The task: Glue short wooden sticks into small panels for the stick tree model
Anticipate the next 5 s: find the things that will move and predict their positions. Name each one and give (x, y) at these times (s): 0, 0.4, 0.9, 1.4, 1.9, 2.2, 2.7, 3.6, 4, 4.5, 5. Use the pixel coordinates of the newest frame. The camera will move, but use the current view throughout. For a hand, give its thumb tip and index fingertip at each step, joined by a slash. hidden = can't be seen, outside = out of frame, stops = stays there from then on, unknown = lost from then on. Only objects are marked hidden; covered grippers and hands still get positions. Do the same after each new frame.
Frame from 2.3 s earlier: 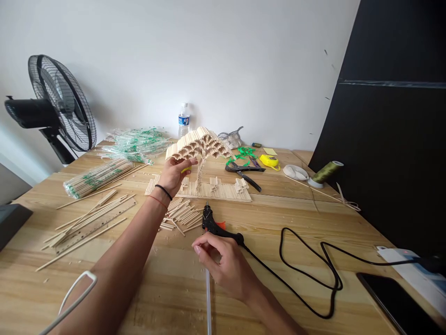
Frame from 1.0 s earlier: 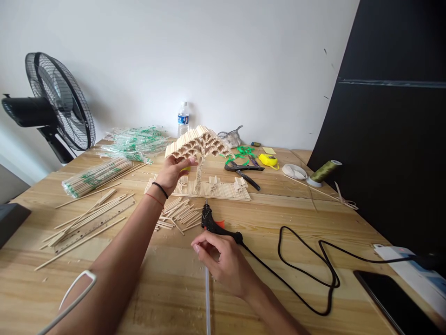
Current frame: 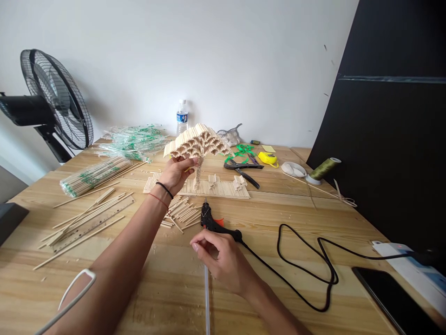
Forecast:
left hand: (199, 160)/(189, 159) (196, 159)/(186, 158) (197, 158)/(185, 157) (197, 158)/(186, 155) (197, 158)/(185, 154) (197, 158)/(183, 157) (198, 158)/(185, 154) (195, 157)/(177, 160) (194, 157)/(178, 159) (185, 162)/(173, 162) (188, 157)/(178, 157)

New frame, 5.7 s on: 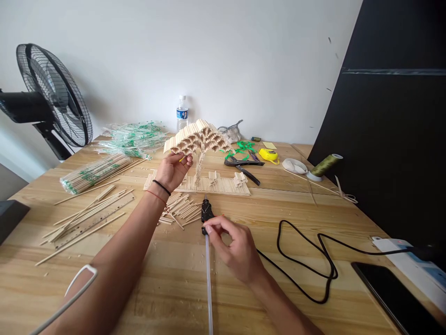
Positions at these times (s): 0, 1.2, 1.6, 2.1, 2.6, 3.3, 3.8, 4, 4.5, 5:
black hot glue gun: (208, 213) (208, 213) (210, 219) (211, 216) (211, 215) (225, 210) (228, 232) (215, 245) (211, 241) (214, 244)
small wooden stick panel: hidden hidden hidden (190, 158) (190, 158) (193, 156) (173, 200) (170, 213) (171, 216) (171, 218)
left hand: (186, 155)/(176, 154) (193, 155)/(184, 152) (195, 153)/(181, 153) (197, 154)/(182, 154) (195, 152)/(180, 154) (195, 162)/(185, 155) (174, 213)/(175, 187) (168, 231)/(173, 199) (168, 237)/(175, 200) (168, 237)/(174, 201)
right hand: (209, 226)/(206, 234) (219, 220)/(215, 211) (221, 230)/(213, 215) (223, 229)/(213, 215) (219, 227)/(213, 215) (221, 220)/(220, 213) (205, 229)/(221, 239) (198, 244)/(209, 251) (198, 246)/(209, 256) (201, 248)/(206, 236)

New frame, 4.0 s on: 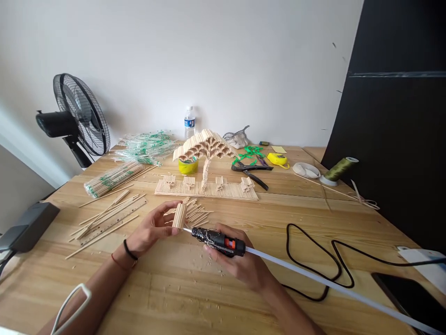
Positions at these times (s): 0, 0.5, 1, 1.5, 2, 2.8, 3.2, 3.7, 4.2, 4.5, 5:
black hot glue gun: (219, 242) (217, 240) (220, 244) (220, 240) (224, 238) (228, 234) (229, 232) (227, 233) (223, 242) stops
small wooden stick panel: (179, 216) (180, 218) (180, 219) (182, 220) (183, 223) (185, 226) stops
left hand: (178, 231)/(182, 203) (178, 237)/(184, 204) (178, 237)/(183, 204) (179, 239)/(185, 205) (179, 241)/(185, 207) (180, 245)/(189, 209) (179, 247)/(190, 211) (181, 242)/(190, 211) (187, 239)/(188, 214) stops
right hand: (206, 244)/(216, 251) (206, 247)/(216, 257) (209, 250)/(214, 239) (209, 246)/(208, 248) (211, 243)/(214, 249) (213, 238)/(223, 246) (213, 235)/(226, 245) (212, 235)/(227, 246) (209, 250)/(217, 252) (208, 248)/(216, 256) (209, 245)/(215, 252)

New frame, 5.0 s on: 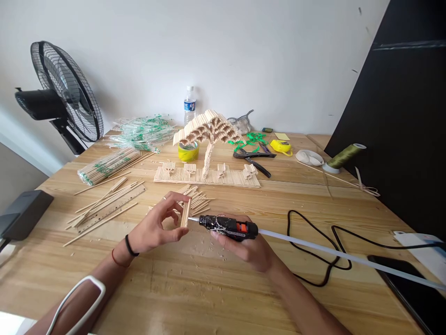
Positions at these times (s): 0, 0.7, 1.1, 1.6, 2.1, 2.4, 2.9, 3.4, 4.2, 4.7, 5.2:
black hot glue gun: (229, 227) (231, 223) (233, 221) (235, 220) (232, 208) (224, 213) stops
small wooden stick panel: (185, 214) (187, 217) (189, 219) (189, 220) (182, 200) (187, 173) (197, 150) stops
left hand: (188, 229)/(191, 203) (188, 234)/(194, 204) (188, 236)/(198, 208) (188, 237)/(199, 209) (183, 214)/(183, 189) (193, 175)/(188, 166) (193, 149)/(193, 147) unknown
right hand: (212, 232)/(217, 239) (214, 227)/(226, 236) (215, 224)/(228, 233) (216, 221)/(228, 231) (220, 207)/(231, 218) (216, 211)/(225, 220) (213, 215)/(222, 222) stops

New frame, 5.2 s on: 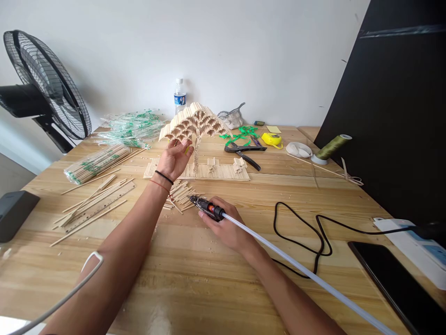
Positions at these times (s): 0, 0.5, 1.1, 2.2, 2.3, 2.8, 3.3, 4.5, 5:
left hand: (187, 141)/(176, 142) (189, 142)/(176, 142) (189, 141)/(175, 139) (190, 139)/(176, 139) (189, 139)/(176, 137) (190, 142)/(176, 141) (191, 143)/(178, 142) (194, 144)/(184, 143) (193, 146)/(190, 145)
right hand: (202, 210)/(211, 217) (204, 211)/(210, 215) (212, 216)/(210, 207) stops

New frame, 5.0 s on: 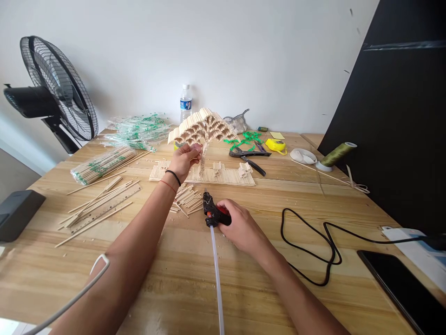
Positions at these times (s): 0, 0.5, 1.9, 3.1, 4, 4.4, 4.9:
black hot glue gun: (212, 210) (211, 212) (208, 210) (204, 206) stops
right hand: (219, 221)/(214, 212) (218, 221)/(214, 213) (216, 215)/(214, 208) (205, 232)/(198, 230) (207, 228)/(202, 234) (207, 230)/(201, 232) (206, 230)/(203, 235)

